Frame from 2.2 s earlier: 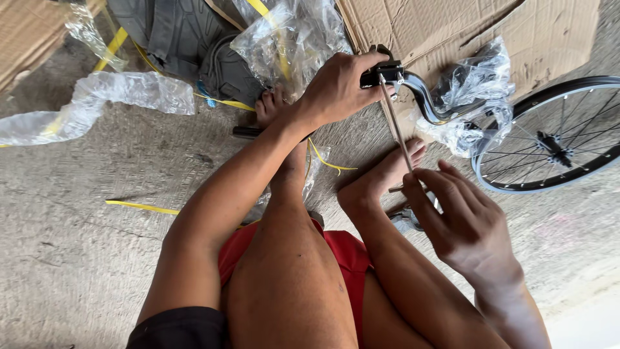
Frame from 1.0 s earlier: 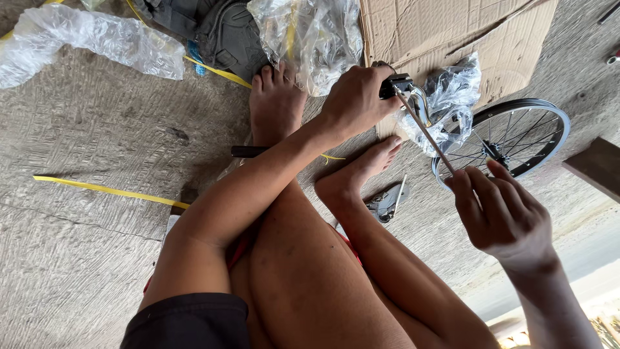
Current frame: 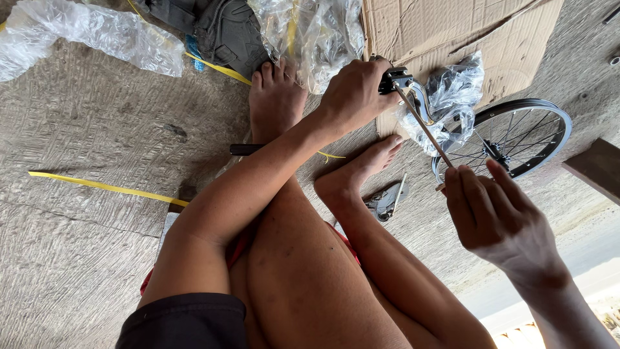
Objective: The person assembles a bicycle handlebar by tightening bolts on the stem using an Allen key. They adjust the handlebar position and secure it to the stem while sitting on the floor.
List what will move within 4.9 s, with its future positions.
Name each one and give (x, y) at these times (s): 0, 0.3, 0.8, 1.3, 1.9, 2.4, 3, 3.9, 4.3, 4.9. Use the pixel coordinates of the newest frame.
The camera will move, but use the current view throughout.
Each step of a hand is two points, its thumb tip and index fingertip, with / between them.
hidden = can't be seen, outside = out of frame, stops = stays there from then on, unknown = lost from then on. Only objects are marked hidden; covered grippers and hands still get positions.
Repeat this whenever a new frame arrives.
long metal Allen key: (425, 130) (426, 132) (420, 130) (428, 135) (445, 131) (441, 125) (441, 129) (444, 128) (445, 126) (443, 131)
right hand: (447, 185)/(450, 173) (462, 163)/(456, 169) (434, 180)/(445, 156) (463, 171)/(451, 156) (472, 168)/(469, 157) (472, 162)/(468, 149) (456, 179)/(455, 157) (463, 163)/(478, 152) (474, 163)/(475, 147) (462, 185)/(463, 172)

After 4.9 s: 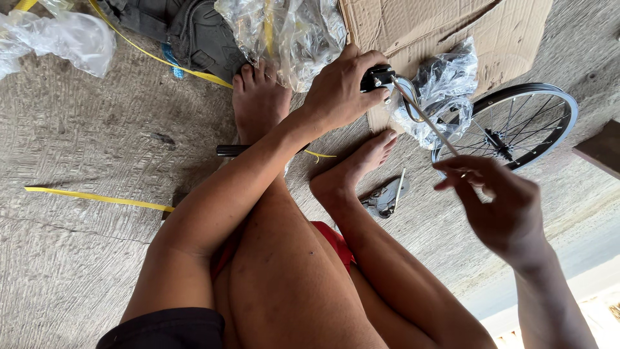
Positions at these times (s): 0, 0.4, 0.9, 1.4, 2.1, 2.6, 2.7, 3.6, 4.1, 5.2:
black handlebar with stem clamp: (377, 78) (376, 78) (377, 78) (379, 81) (380, 79) (381, 82) (382, 82) (383, 84) (383, 85) (386, 89)
long metal Allen key: (428, 121) (427, 122) (427, 126) (430, 121) (427, 130) (428, 134) (425, 136) (426, 135) (428, 133) (435, 136)
left hand: (386, 93)/(381, 65) (386, 93)/(381, 64) (388, 93)/(383, 63) (389, 94)/(381, 63) (388, 94)/(382, 66) (388, 98)/(384, 66) (390, 97)/(385, 68) (392, 98)/(386, 68) (391, 98)/(385, 70) (395, 105)/(389, 74)
right hand: (452, 177)/(451, 163) (457, 175)/(452, 155) (457, 168)/(472, 152) (459, 166)/(452, 156) (441, 191)/(451, 174) (462, 174)/(450, 194) (469, 177)/(463, 183) (437, 190)/(464, 184) (448, 185)/(459, 175) (453, 195)/(467, 189)

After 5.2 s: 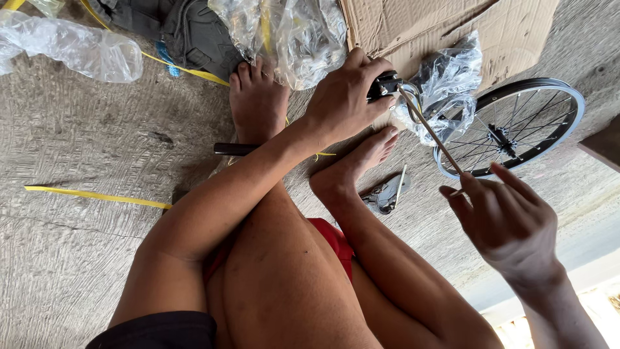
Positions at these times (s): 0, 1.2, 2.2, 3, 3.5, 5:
black handlebar with stem clamp: (383, 85) (420, 145) (521, 226) (511, 227) (502, 228) (491, 253)
long metal Allen key: (432, 135) outside outside outside outside outside
left hand: (392, 102)/(386, 70) (434, 163)/(431, 119) (538, 258)/(536, 193) (529, 252)/(519, 203) (522, 251)/(513, 206) (516, 270)/(507, 233)
right hand: (450, 195)/(464, 190) outside outside outside outside outside

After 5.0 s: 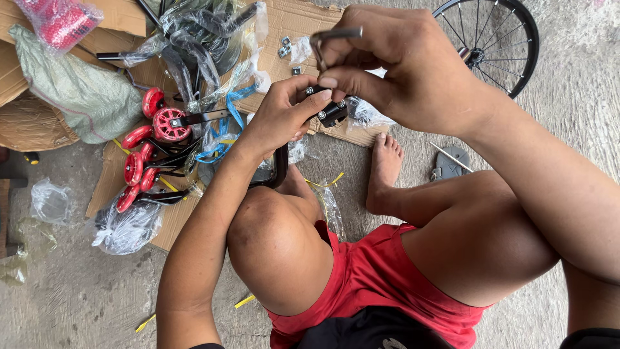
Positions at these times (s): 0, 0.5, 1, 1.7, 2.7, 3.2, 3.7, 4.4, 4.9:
black handlebar with stem clamp: (325, 105) (344, 94) (368, 93) (333, 68) (348, 82) (349, 82) (343, 79) (310, 43) (296, 37)
long metal Allen key: (319, 50) (356, 33) (406, 11) (366, 14) (383, 38) (377, 49) (370, 52) (362, 27) (350, 15)
left hand: (328, 95)/(334, 91) (349, 85)/(350, 91) (376, 91)/(378, 98) (340, 65)/(341, 66) (353, 78)/(352, 77) (355, 77)/(354, 78) (352, 78)/(341, 69) (319, 41)/(307, 33) (303, 32)/(292, 28)
right hand: (327, 83)/(330, 64) (361, 70)/(359, 51) outside outside outside/(419, 20) (440, 24)/(417, 34) (392, 32)/(384, 15) outside/(411, 28) (384, 1)/outside

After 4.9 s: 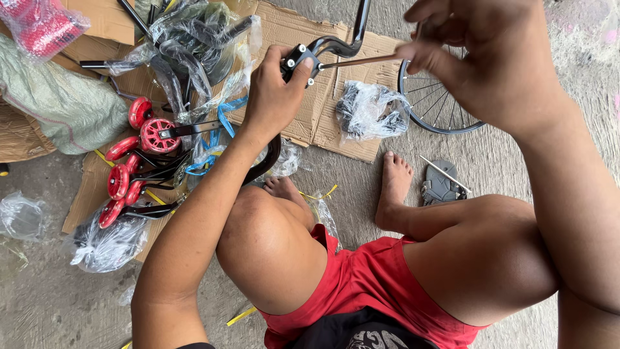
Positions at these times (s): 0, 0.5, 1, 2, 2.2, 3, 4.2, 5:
black handlebar with stem clamp: (300, 65) (291, 65) (300, 79) (333, 113) (324, 92) (233, 24) (234, 25) (271, 94)
long metal Allen key: (368, 60) (357, 58) (364, 69) (374, 143) (384, 95) (333, 42) hidden hidden
left hand: (308, 62)/(296, 56) (299, 59)/(284, 55) (307, 73)/(303, 68) (340, 115)/(338, 104) (334, 91)/(326, 81) (252, 22)/(217, 7) (251, 22)/(222, 15) (259, 78)/(268, 93)
right hand: (404, 50)/(420, 25) (391, 47)/(405, 77) (406, 105)/(387, 66) (397, 185)/(394, 165) (406, 85)/(410, 100) (374, 81)/(418, 57) (359, 117)/(386, 93) (380, 102)/(388, 93)

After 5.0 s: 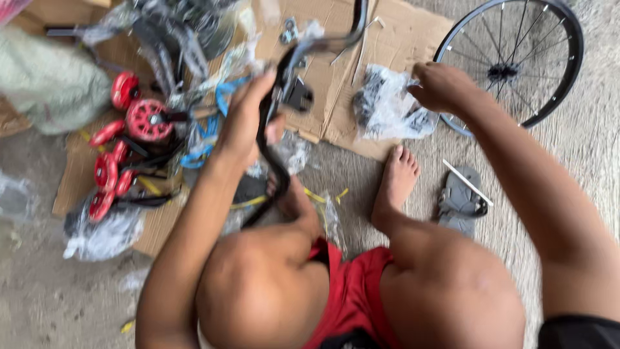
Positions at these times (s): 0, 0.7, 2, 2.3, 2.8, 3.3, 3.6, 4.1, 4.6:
black handlebar with stem clamp: (282, 92) (266, 94) (395, 132) (400, 126) (383, 105) (397, 68) (395, 68) (396, 62) (397, 62)
long metal Allen key: hidden (345, 74) (537, 170) (530, 200) (460, 168) (425, 103) (420, 91) (420, 83) (414, 86)
left hand: (268, 73)/(278, 91) (258, 93)/(264, 96) (395, 133)/(420, 105) (403, 128)/(422, 101) (383, 102)/(394, 94) (395, 60)/(400, 72) (392, 55)/(395, 67) (393, 51)/(396, 63) (392, 52)/(396, 62)
right hand: (406, 90)/(415, 79) (368, 60)/(373, 58) outside outside (519, 171)/(536, 143) (388, 107)/(393, 95) (392, 103)/(393, 93) (397, 111)/(397, 103) (385, 94)/(384, 87)

